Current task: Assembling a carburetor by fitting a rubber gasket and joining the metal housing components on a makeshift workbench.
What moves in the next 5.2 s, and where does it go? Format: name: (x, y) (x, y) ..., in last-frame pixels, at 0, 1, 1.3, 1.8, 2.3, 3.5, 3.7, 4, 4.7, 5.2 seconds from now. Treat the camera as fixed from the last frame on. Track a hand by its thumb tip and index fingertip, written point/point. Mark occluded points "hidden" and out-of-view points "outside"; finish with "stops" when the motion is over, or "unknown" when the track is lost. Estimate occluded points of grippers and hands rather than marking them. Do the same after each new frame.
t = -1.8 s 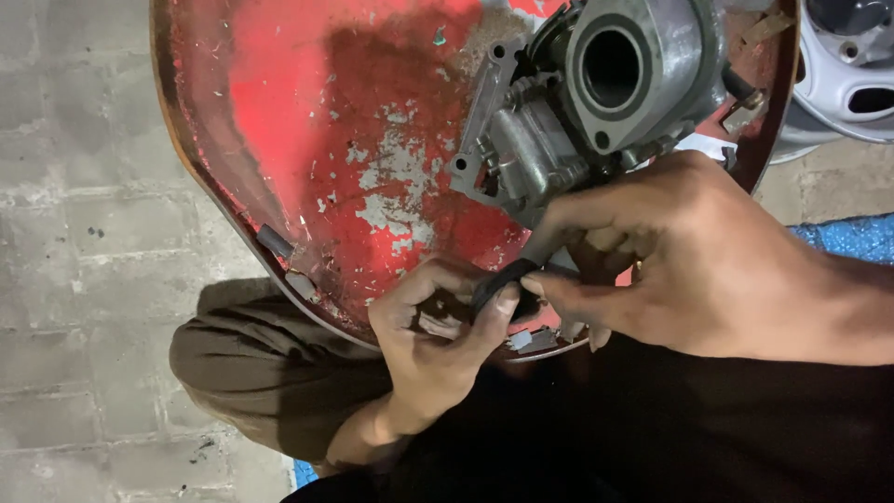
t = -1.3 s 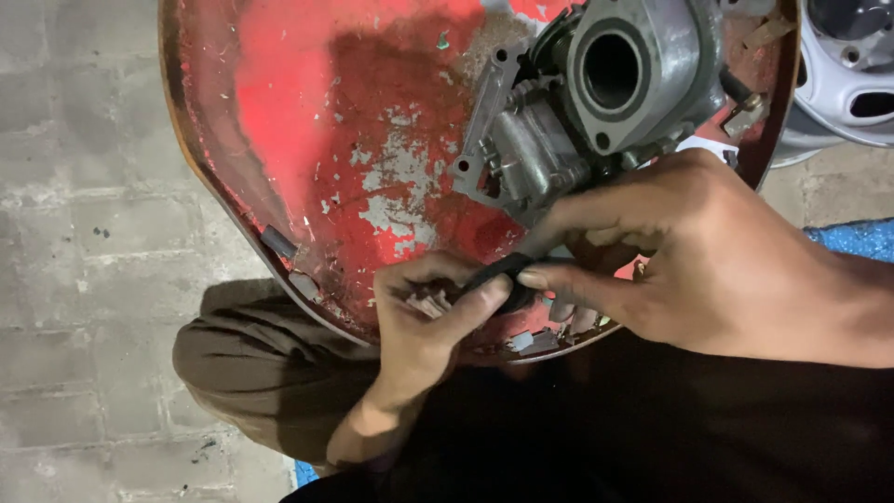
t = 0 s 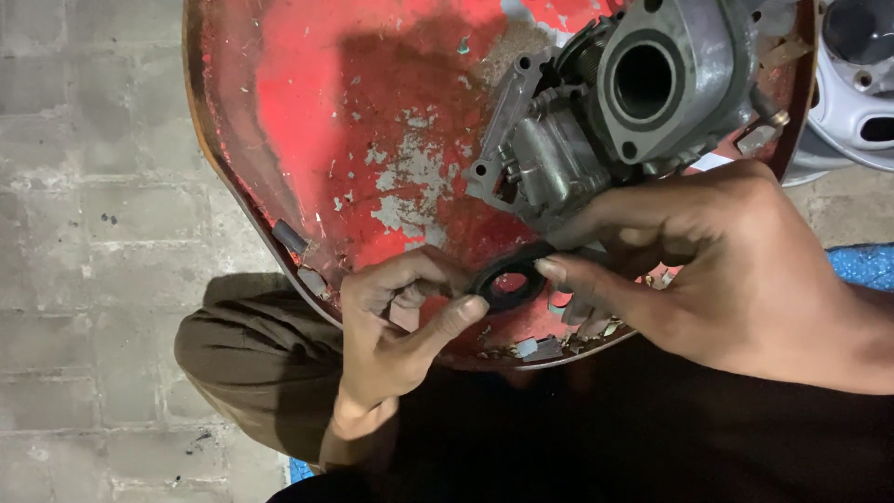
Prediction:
black rubber gasket: (510, 282) (525, 291) (523, 291) (513, 277) (512, 271) (506, 286) (514, 261) (512, 266) (510, 280) (518, 283)
small grey sandpaper piece: (580, 254) (588, 258) (586, 257) (583, 253) (583, 249) (581, 275) (591, 252) (592, 255) (582, 271) (572, 263)
left hand: (477, 306)/(463, 303) (494, 295)/(490, 291) (488, 293)/(492, 285) (487, 296)/(473, 290) (487, 288)/(473, 284) (516, 306)/(501, 280) (508, 291)/(484, 256) (504, 302)/(480, 280) (481, 287)/(462, 262) (476, 276)/(481, 262)
right hand: (568, 274)/(562, 263) (575, 279)/(572, 272) (573, 281)/(563, 274) (571, 273)/(568, 269) (572, 266)/(573, 253) (565, 296)/(551, 262) (569, 262)/(557, 240) (569, 271)/(562, 242) (562, 287)/(564, 285) (550, 290)/(560, 298)

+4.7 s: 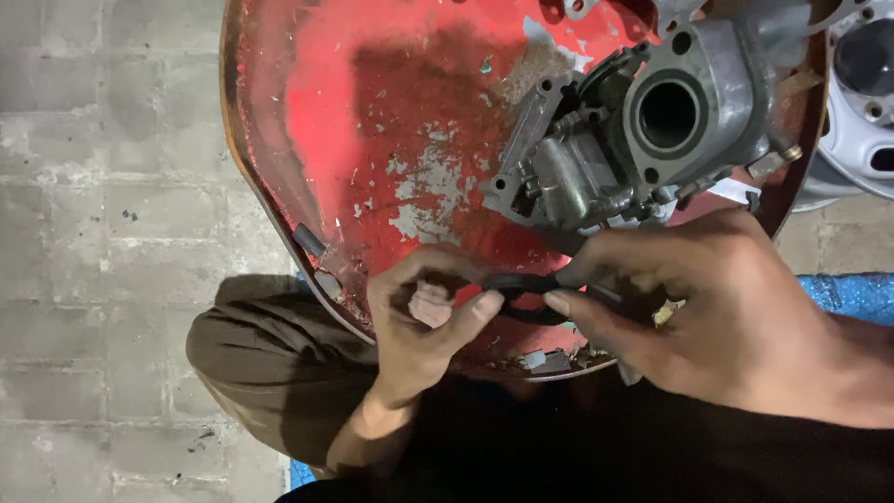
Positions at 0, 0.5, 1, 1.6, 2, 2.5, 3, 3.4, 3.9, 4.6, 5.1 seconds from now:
black rubber gasket: (525, 298) (533, 302) (529, 295) (525, 293) (528, 291) (532, 323) (531, 332) (534, 331) (524, 312) (490, 306) (489, 305)
small grey sandpaper piece: (598, 293) (589, 285) (594, 279) (590, 282) (587, 279) (589, 336) (587, 333) (583, 305) (578, 287) (563, 297) (563, 301)
left hand: (495, 304)/(478, 277) (492, 292)/(497, 279) (489, 292)/(485, 276) (514, 322)/(507, 280) (513, 308)/(505, 277) (511, 346)/(500, 314) (520, 342)/(508, 325) (525, 341)/(510, 328) (494, 321)/(487, 291) (499, 306)/(488, 298) (500, 308)/(493, 301)
right hand: (576, 308)/(579, 306) (566, 310)/(575, 319) (578, 311)/(567, 285) (574, 310)/(564, 285) (571, 312)/(556, 286) (575, 326)/(549, 325) (568, 331)/(553, 313) (559, 324)/(551, 319) (548, 313)/(550, 309) (541, 302)/(539, 299) (541, 300)/(539, 293)

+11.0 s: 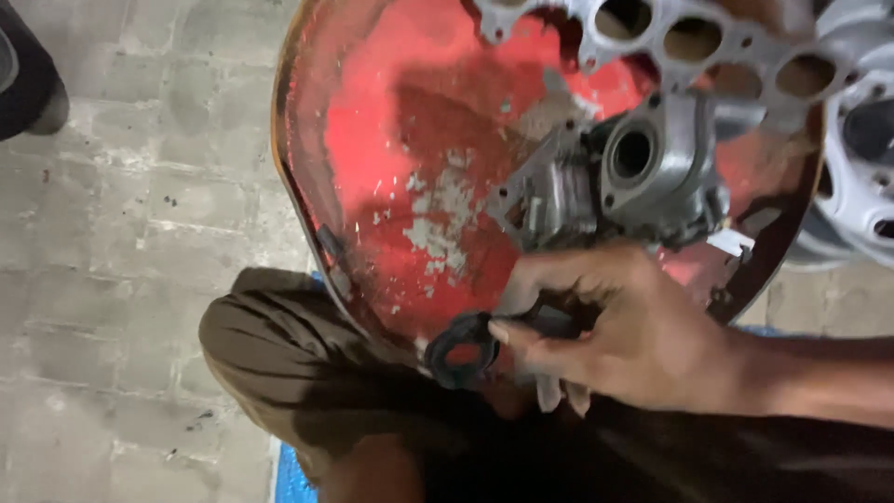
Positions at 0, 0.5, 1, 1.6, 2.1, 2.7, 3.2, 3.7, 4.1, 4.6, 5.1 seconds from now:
black rubber gasket: (464, 351) (528, 327) (545, 321) (539, 333) (544, 337) (546, 339) (536, 328) (505, 295) (517, 288) (519, 297) (507, 293)
small grey sandpaper piece: (548, 324) (617, 308) (612, 291) (600, 303) (597, 308) (596, 307) (583, 291) (572, 303) (568, 304) (571, 307) (560, 325)
right hand: (510, 347)/(518, 356) (579, 334)/(576, 326) (592, 322)/(572, 299) (574, 333)/(568, 319) (572, 344)/(552, 313) (563, 336)/(557, 319) (550, 317)/(557, 324) (539, 335)/(527, 332) (554, 316)/(550, 335) (552, 323)/(548, 346) (557, 304)/(559, 344)

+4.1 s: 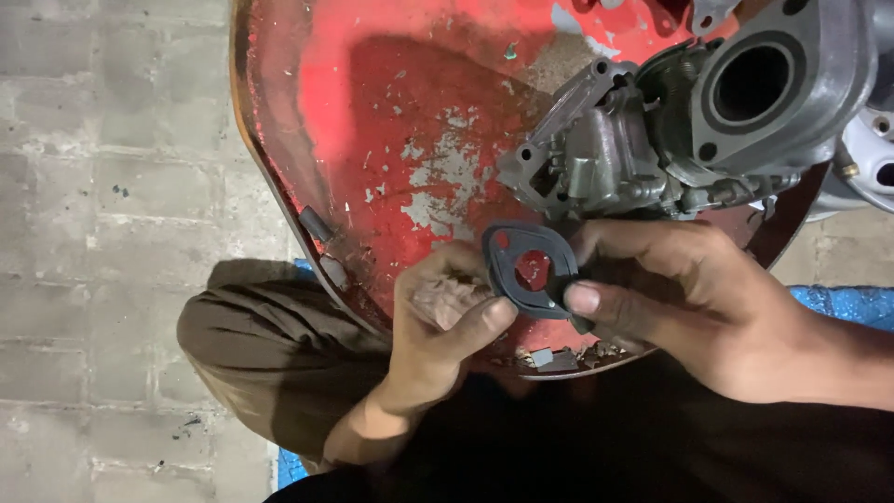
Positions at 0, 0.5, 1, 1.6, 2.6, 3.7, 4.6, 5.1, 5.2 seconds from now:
black rubber gasket: (532, 271) (536, 281) (521, 277) (521, 298) (504, 321) (505, 313) (504, 309) (515, 295) (521, 288)
small grey sandpaper piece: (594, 286) (598, 290) (587, 312) (603, 291) (618, 315) (614, 304) (616, 300) (633, 285) (645, 281)
left hand: (505, 312)/(496, 291) (512, 325)/(491, 303) (508, 307)/(494, 291) (532, 339)/(540, 305) (542, 340)/(520, 315) (540, 330)/(518, 308) (513, 326)/(503, 296) (515, 319)/(505, 290) (494, 313)/(502, 276)
right hand: (579, 301)/(573, 322) (578, 310)/(573, 335) (584, 288)/(585, 332) (595, 332)/(571, 306) (573, 335)/(583, 306) (564, 343)/(585, 292) (567, 327)/(582, 308) (580, 315)/(599, 291) (585, 304)/(611, 276)

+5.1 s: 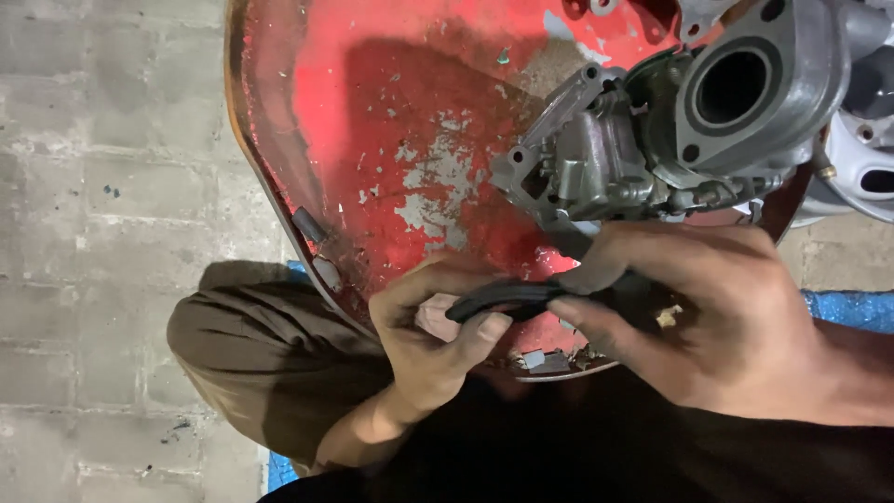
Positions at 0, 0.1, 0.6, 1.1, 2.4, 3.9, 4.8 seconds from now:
black rubber gasket: (506, 299) (512, 292) (519, 283) (512, 282) (514, 186) stops
metal carburetor body: (665, 131) (665, 131) (665, 131) (665, 131) (665, 131) (679, 164) (687, 170)
small grey sandpaper piece: (622, 291) (633, 287) (639, 277) (631, 275) (875, 103) hidden (808, 146)
left hand: (506, 323)/(497, 295) (486, 317)/(494, 280) (459, 300)/(466, 279) (466, 291)/(467, 282) (696, 311)/outside (681, 240)/(805, 93) (698, 248)/(790, 110)
right hand: (569, 319)/(588, 296) (574, 308)/(600, 282) (588, 295)/(607, 289) (581, 296)/(595, 289) outside (789, 247)/(771, 207) (842, 172)/(872, 151)

